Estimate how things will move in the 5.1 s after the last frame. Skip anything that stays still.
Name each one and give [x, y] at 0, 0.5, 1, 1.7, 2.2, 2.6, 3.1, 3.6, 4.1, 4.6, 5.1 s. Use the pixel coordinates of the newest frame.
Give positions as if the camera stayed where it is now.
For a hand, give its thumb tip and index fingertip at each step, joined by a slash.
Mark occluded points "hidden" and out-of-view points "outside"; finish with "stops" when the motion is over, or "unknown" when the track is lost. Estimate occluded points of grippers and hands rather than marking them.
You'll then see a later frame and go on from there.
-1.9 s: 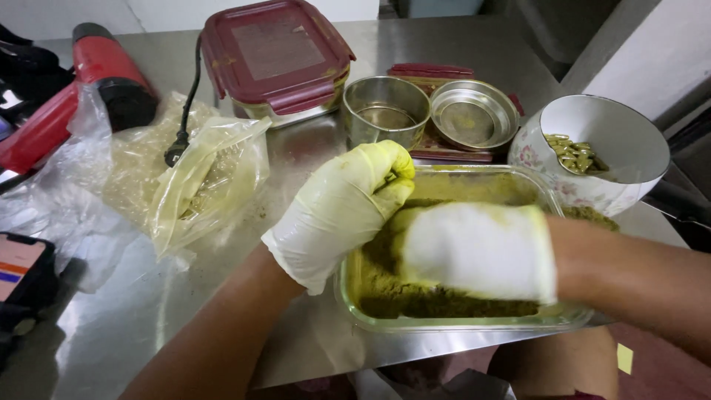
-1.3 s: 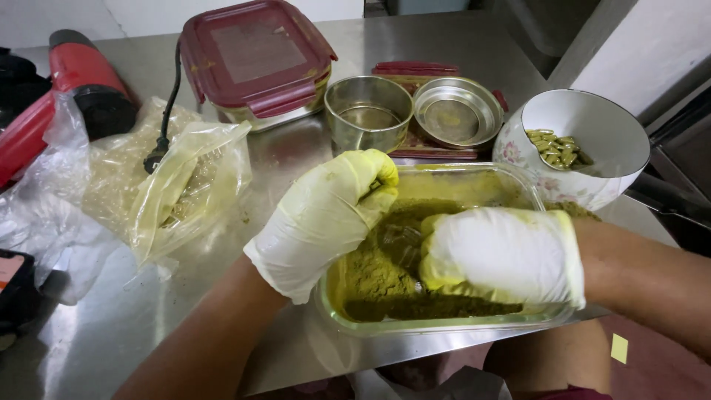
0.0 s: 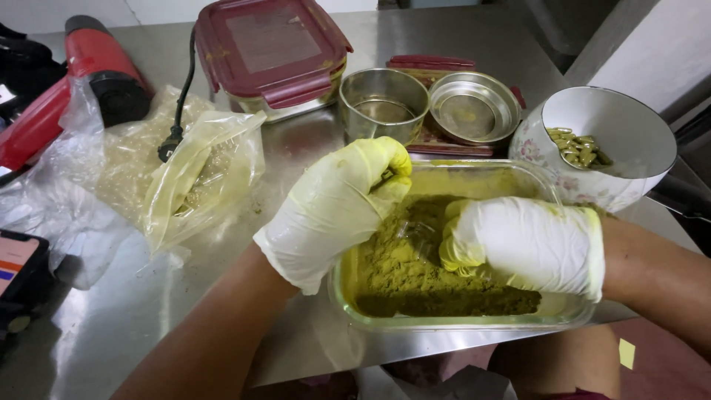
left hand: [391, 187]/[398, 191] [390, 185]/[399, 191] [404, 182]/[410, 186] [433, 211]/[439, 189] [441, 205]/[438, 188] [438, 204]/[440, 186] [436, 202]/[439, 186] [431, 204]/[437, 188] [438, 208]/[445, 191] [428, 211]/[438, 190] [429, 226]/[432, 208]
right hand: [458, 259]/[437, 263] [462, 254]/[438, 243] [445, 247]/[432, 245] [470, 201]/[452, 183] [466, 195]/[458, 178] [461, 195]/[456, 181] [458, 199]/[461, 197] [462, 201]/[455, 198] [468, 212]/[455, 204] [480, 212]/[452, 203] [456, 247]/[480, 226]

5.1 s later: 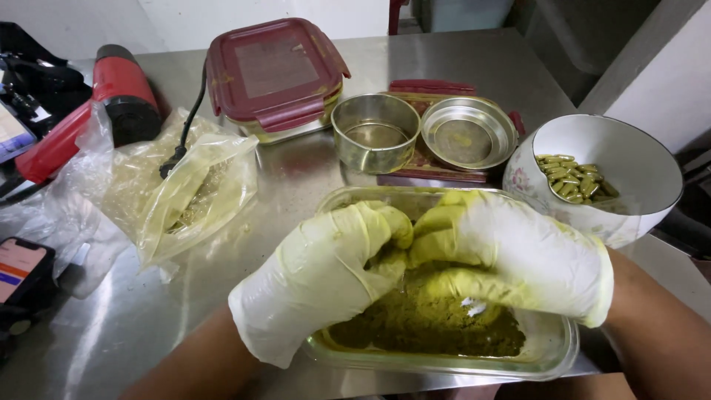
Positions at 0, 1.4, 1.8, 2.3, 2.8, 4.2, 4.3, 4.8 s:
left hand: [398, 263]/[404, 243] [396, 268]/[401, 256] [422, 255]/[410, 241] [410, 235]/[425, 218] [409, 280]/[420, 266] [362, 270]/[361, 261] [372, 269]/[366, 267] [344, 261]/[348, 248]
right hand: [419, 288]/[449, 266] [438, 251]/[431, 256] [444, 254]/[432, 254] [438, 239]/[408, 219] [440, 223]/[458, 231] [457, 255]/[477, 266] stops

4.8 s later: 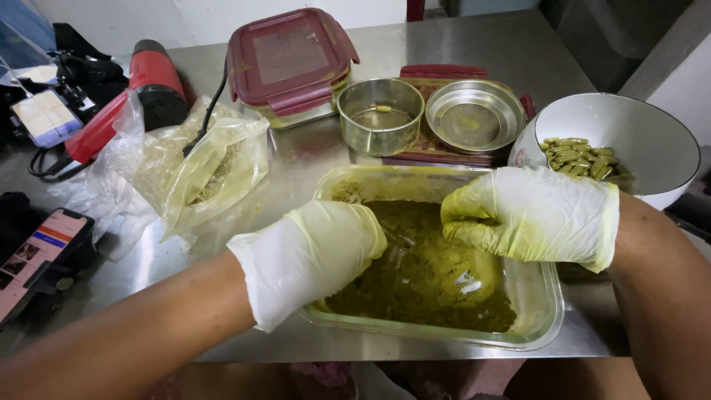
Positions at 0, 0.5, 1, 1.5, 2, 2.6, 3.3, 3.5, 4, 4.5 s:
left hand: [353, 243]/[357, 231] [366, 248]/[369, 245] [375, 260]/[374, 252] [401, 279]/[400, 271] [416, 248]/[419, 250] [413, 250]/[416, 252] [412, 250]/[418, 244] [419, 245]/[424, 244] [421, 226]/[437, 214] [405, 228]/[410, 215]
right hand: [454, 233]/[476, 246] [454, 234]/[477, 247] [453, 239]/[482, 251] [449, 239]/[478, 252] [448, 246]/[456, 255] [455, 240]/[468, 253] [453, 245]/[453, 255] [457, 241]/[456, 254] [442, 237]/[447, 235] [440, 225]/[435, 219]

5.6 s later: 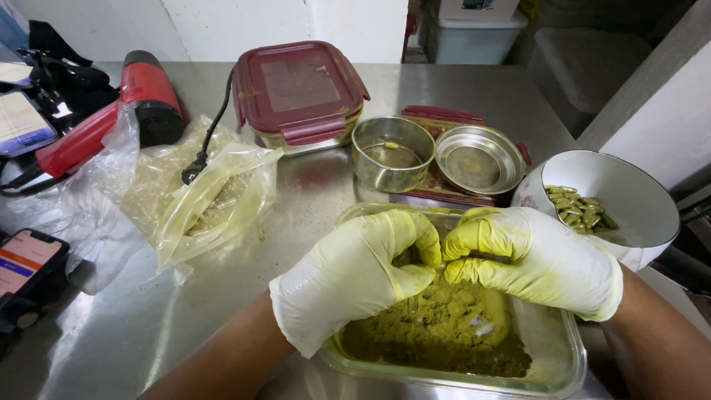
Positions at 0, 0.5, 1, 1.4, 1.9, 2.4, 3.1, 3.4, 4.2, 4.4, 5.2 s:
green powder capsule: [440, 267] [447, 257] [443, 254] [448, 251] hidden hidden [400, 156] stops
left hand: [431, 273]/[434, 264] [437, 262]/[438, 247] [437, 257]/[435, 249] [437, 258]/[427, 254] [442, 252]/[429, 253] [407, 253]/[411, 254] [401, 232]/[399, 231] [404, 239]/[407, 231] [412, 256]/[416, 254] [407, 255]/[410, 254] [401, 264]/[396, 267]
right hand: [448, 278]/[443, 269] [451, 276]/[451, 271] [446, 278]/[428, 271] [451, 266]/[430, 267] [444, 262]/[432, 251] [444, 191]/[463, 187] [407, 258]/[416, 255] [394, 272]/[403, 256] [435, 253]/[438, 268] [448, 255]/[464, 269] [418, 260]/[433, 268]

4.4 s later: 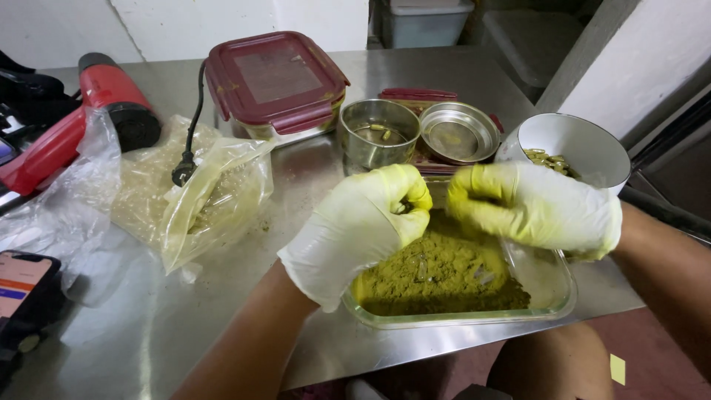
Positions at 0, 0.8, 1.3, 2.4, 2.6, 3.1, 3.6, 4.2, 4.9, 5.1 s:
left hand: [417, 216]/[420, 215] [410, 228]/[407, 231] [399, 212]/[399, 215] [394, 195]/[392, 193] [388, 200]/[391, 194] [389, 202]/[401, 194] [386, 199]/[399, 198] [386, 204]/[401, 202] [388, 199]/[403, 196] [383, 188]/[399, 184]
right hand: [453, 211]/[467, 223] [424, 222]/[438, 228] [437, 266]/[414, 260] [423, 258]/[424, 252] [444, 253]/[431, 243] [430, 249]/[436, 259] [451, 253]/[444, 262] [432, 263]/[433, 268] [420, 285]/[412, 278] [429, 286]/[436, 288]

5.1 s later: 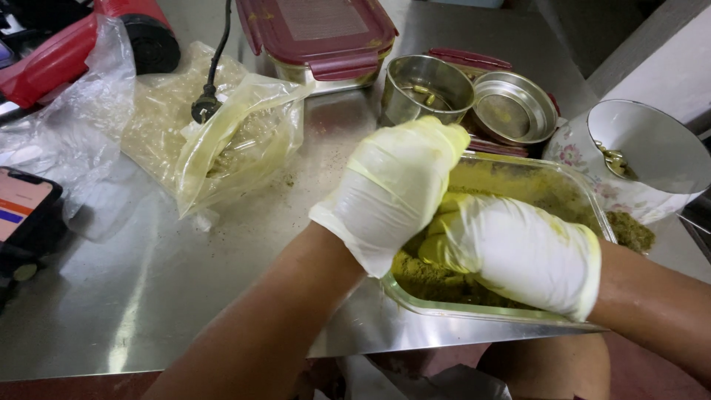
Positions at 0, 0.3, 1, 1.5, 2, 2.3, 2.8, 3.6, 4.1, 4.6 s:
green powder capsule: hidden hidden hidden hidden [472, 209] [534, 184] [526, 183] [524, 173] [526, 169] [520, 168]
left hand: [433, 156]/[453, 154] [431, 152]/[451, 150] [430, 145]/[448, 143] [427, 124]/[447, 111] [466, 145]/[472, 151] [518, 185]/[525, 165] [523, 189]/[526, 166] [521, 183]/[522, 162] [522, 175]/[525, 160] [517, 169]/[519, 153]
right hand: [451, 269]/[457, 272] [430, 256]/[435, 269] [431, 250]/[435, 260] [418, 241]/[420, 250] [482, 210]/[468, 199] [554, 185]/[537, 171] [542, 185]/[528, 168] [535, 168]/[528, 158] [536, 171]/[530, 162] [535, 177]/[528, 167]

